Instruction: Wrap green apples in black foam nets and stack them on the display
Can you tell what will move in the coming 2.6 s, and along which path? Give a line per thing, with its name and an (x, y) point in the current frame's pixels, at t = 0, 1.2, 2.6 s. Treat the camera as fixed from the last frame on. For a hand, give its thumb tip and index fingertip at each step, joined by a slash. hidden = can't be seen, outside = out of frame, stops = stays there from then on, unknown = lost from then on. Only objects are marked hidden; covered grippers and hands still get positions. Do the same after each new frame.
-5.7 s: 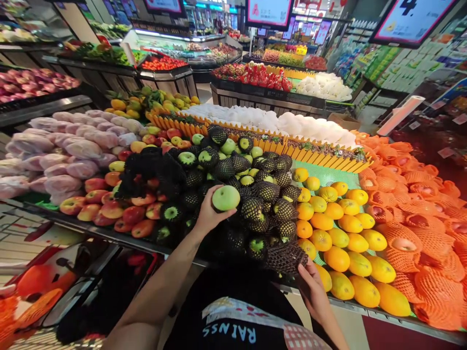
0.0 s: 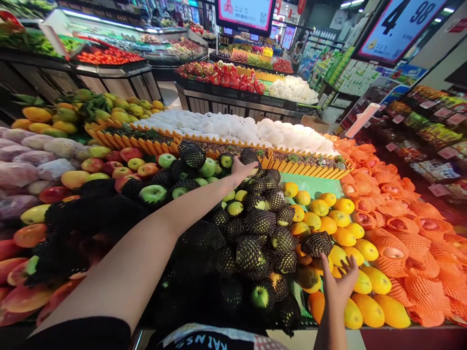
right hand: (323, 254)/(351, 254) (330, 251)/(351, 249) outside/(230, 302)

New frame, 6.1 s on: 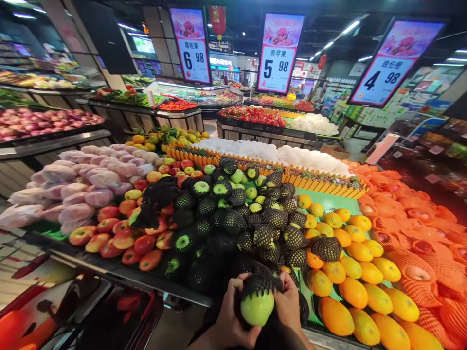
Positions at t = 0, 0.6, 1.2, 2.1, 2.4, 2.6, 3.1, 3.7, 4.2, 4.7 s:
green apple: (257, 304) (219, 273) (194, 275) (190, 280) (197, 275) (194, 273) (200, 272) (245, 286) (299, 294) (305, 278)
black foam net: (258, 282) (226, 264) (203, 274) (197, 267) (197, 266) (196, 265) (200, 269) (244, 284) (298, 292) (305, 277)
left hand: (256, 326)/(245, 293) (218, 278)/(211, 260) (192, 283)/(192, 260) (179, 260)/(186, 261) (179, 267)/(177, 274) (176, 269)/(170, 276) (186, 274)/(196, 255) (224, 299)/(234, 245) (261, 196)/(259, 190) (258, 197)/(257, 192)
right hand: (269, 280)/(282, 289) (235, 290)/(235, 278) (187, 305)/(209, 284) (174, 291)/(210, 266) (193, 278)/(214, 267) (183, 279)/(211, 263) (187, 284)/(217, 263) (234, 295)/(249, 275) (287, 305)/(288, 287) (296, 285)/(294, 273)

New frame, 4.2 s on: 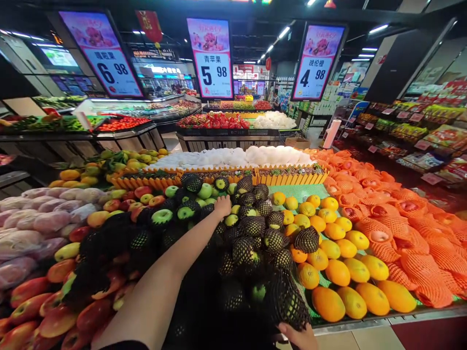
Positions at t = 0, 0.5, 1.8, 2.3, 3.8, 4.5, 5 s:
green apple: (288, 302) (291, 281) hidden hidden hidden hidden hidden
black foam net: (287, 300) (291, 280) hidden hidden hidden hidden hidden
green apple: hidden hidden (162, 252) (250, 310) outside (284, 347) (264, 303)
black foam net: hidden hidden hidden hidden (153, 335) outside outside
left hand: (234, 206)/(232, 199) (233, 207)/(231, 202) (169, 260)/(146, 245) (234, 314)/(242, 278) (143, 327)/(145, 320) (227, 327)/(234, 312) outside/(288, 343)
right hand: (277, 322)/(278, 297) (283, 294)/(281, 278) (213, 199)/(216, 190) (250, 329)/(248, 285) outside/(214, 336) outside/(269, 328) (257, 326)/(259, 289)

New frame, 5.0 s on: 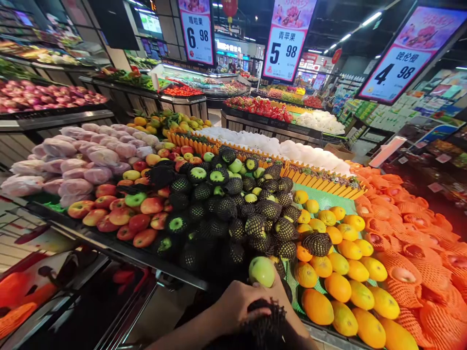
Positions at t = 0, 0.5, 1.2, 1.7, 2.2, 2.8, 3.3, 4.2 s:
green apple: (262, 272) (260, 282) (227, 256) (196, 254) (206, 272) (239, 273) (244, 269) (247, 154)
black foam net: (267, 322) (252, 314) (219, 285) (188, 272) (202, 278) (237, 275) (241, 265) (247, 153)
left hand: (273, 310)/(276, 307) (255, 286)/(262, 267) (217, 259)/(230, 249) (189, 240)/(207, 248) (202, 255)/(222, 267) (234, 255)/(239, 253) (226, 258)/(226, 247) (252, 165)/(242, 150)
right hand: (252, 285)/(260, 260) (254, 305)/(261, 268) (238, 278)/(241, 279) (202, 261)/(210, 266) (222, 252)/(226, 258) (249, 283)/(250, 264) (247, 272)/(251, 251) (263, 274)/(262, 245)

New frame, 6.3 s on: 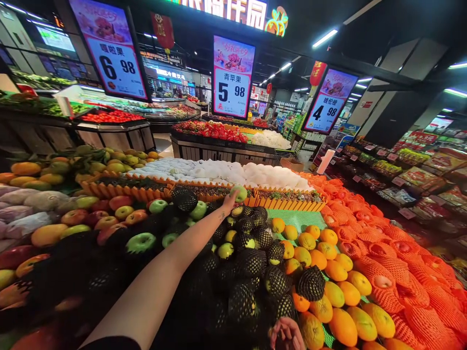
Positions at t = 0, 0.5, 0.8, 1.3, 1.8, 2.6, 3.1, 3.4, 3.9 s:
green apple: (239, 193) (233, 201) (231, 247) outside outside outside outside outside outside
left hand: (240, 191)/(238, 194) (234, 200)/(233, 200) unknown

